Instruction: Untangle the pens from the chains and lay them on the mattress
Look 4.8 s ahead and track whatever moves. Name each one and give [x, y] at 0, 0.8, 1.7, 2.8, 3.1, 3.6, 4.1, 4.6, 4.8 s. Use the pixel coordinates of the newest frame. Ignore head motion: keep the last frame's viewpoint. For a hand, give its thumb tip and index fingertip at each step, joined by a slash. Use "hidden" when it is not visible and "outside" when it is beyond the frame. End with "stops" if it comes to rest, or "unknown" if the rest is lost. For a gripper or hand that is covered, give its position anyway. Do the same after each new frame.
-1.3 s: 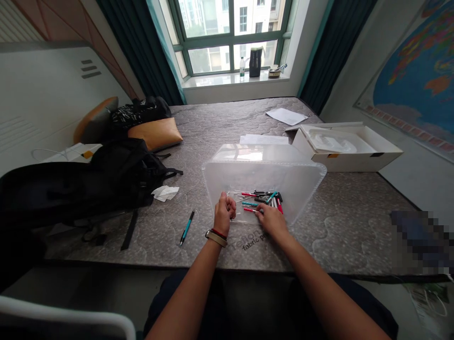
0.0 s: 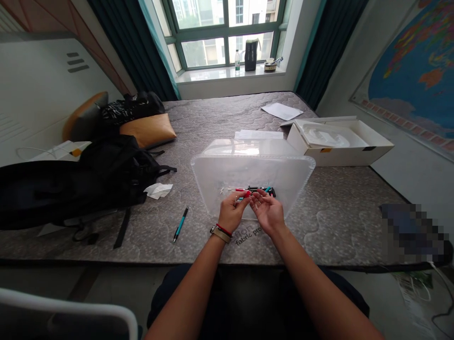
red pen with black grip: [245, 195] [248, 206] [239, 205] [242, 204] [241, 206] [229, 204] [235, 205] [234, 203] [226, 199]
left hand: [251, 198]/[251, 194] [259, 206]/[258, 205] [247, 205]/[245, 208] [247, 207]/[245, 204] [246, 205]/[246, 206] [234, 203]/[234, 204] [240, 206]/[241, 205] [238, 203]/[238, 202] [230, 199]/[231, 198]
right hand: [262, 196]/[260, 191] [269, 190]/[261, 188] [247, 201]/[244, 201] [246, 205]/[244, 203] [247, 196]/[247, 195] [223, 191]/[222, 193] [227, 188]/[226, 186] [227, 189]/[228, 190] [229, 191]/[228, 191]

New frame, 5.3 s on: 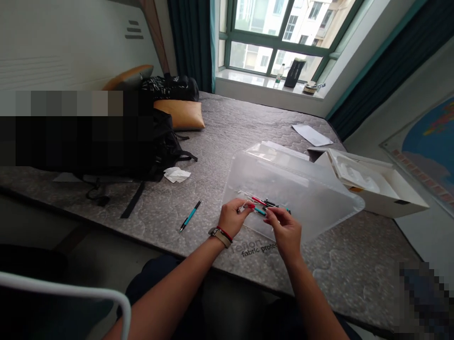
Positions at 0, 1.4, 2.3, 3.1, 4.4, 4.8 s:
red pen with black grip: [248, 206] [257, 209] [257, 210] [259, 212] hidden hidden
left hand: [254, 207]/[255, 205] [261, 212]/[262, 209] [261, 213]/[261, 208] [240, 215]/[252, 207] [246, 231]/[262, 209] [244, 233]/[258, 208]
right hand: [268, 213]/[267, 210] [270, 218]/[266, 213] [265, 215]/[263, 211] [264, 218]/[259, 211] [252, 226]/[249, 228] [250, 228]/[247, 229]

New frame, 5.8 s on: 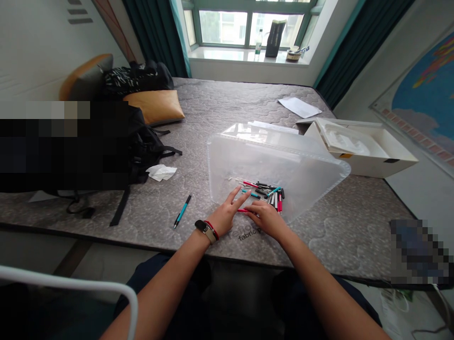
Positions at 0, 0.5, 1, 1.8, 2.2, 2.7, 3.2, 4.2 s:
red pen with black grip: [243, 211] [246, 213] [247, 210] [250, 204] [248, 199] [248, 195] [250, 197] [244, 196]
left hand: [229, 213]/[251, 192] [230, 213]/[253, 194] [240, 211]/[261, 196] [243, 192]/[240, 192] [244, 188]/[245, 184] [244, 185]/[244, 181] [248, 188]/[245, 186] [239, 183]/[238, 181]
right hand: [246, 212]/[243, 212] [246, 216]/[245, 218] [246, 213]/[244, 216] [245, 206]/[247, 200] [251, 200]/[248, 207] [253, 199]/[251, 203] [256, 197]/[250, 205] [249, 202]/[246, 205]

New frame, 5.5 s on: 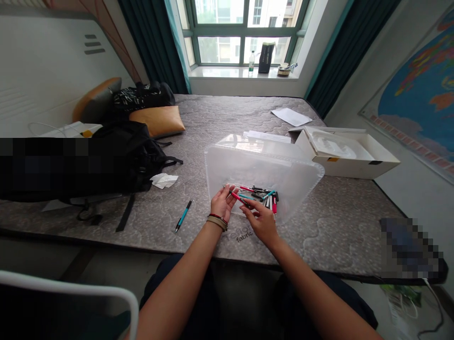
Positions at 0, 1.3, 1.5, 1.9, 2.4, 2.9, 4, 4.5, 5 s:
red pen with black grip: [238, 197] [247, 192] [229, 187] [227, 202] [230, 201] [235, 197] [240, 198] [243, 192] [247, 194]
left hand: [229, 186]/[228, 187] [245, 192]/[246, 189] [233, 185]/[232, 178] [231, 188]/[226, 188] [224, 186]/[219, 188] [223, 188]/[221, 189] [228, 191]/[226, 193] [231, 187]/[229, 189] [234, 186]/[232, 186]
right hand: [244, 208]/[242, 199] [258, 193]/[254, 197] [260, 192]/[257, 196] [249, 194]/[247, 193] [241, 188]/[239, 189] [250, 206]/[252, 206] [254, 203]/[253, 202] [260, 197]/[258, 198] [261, 196]/[259, 203]

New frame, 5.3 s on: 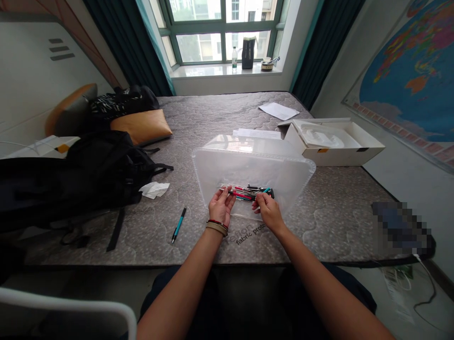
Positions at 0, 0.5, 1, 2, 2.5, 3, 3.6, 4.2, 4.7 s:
right hand: [258, 195]/[255, 203] [257, 194]/[255, 202] [256, 195]/[253, 203] [254, 196]/[254, 202] [254, 197]/[254, 202] [256, 194]/[253, 205] [253, 197]/[253, 203] [252, 197]/[249, 196] [255, 199]/[253, 191]

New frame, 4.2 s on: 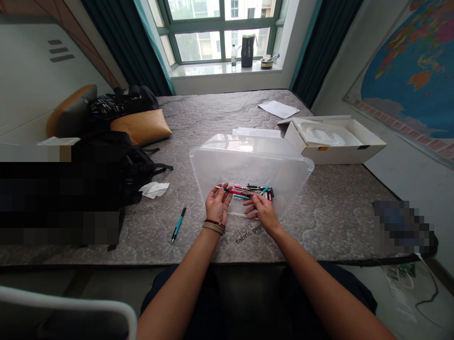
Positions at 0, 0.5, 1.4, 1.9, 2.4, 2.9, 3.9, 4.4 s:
red pen with black grip: [238, 193] [241, 191] [213, 229] [170, 229] [174, 226] stops
left hand: [223, 188]/[221, 186] [228, 189]/[226, 188] [212, 229]/[208, 219] [176, 222]/[172, 222] [169, 218]/[171, 216] [157, 241]/[168, 221] [180, 247]/[176, 220] [178, 246]/[174, 220]
right hand: [251, 196]/[248, 195] [254, 198]/[252, 189] [231, 230]/[231, 232] [233, 231]/[232, 227] [234, 227]/[232, 214] [235, 225]/[232, 220] [234, 227]/[231, 227] [236, 227]/[234, 228]

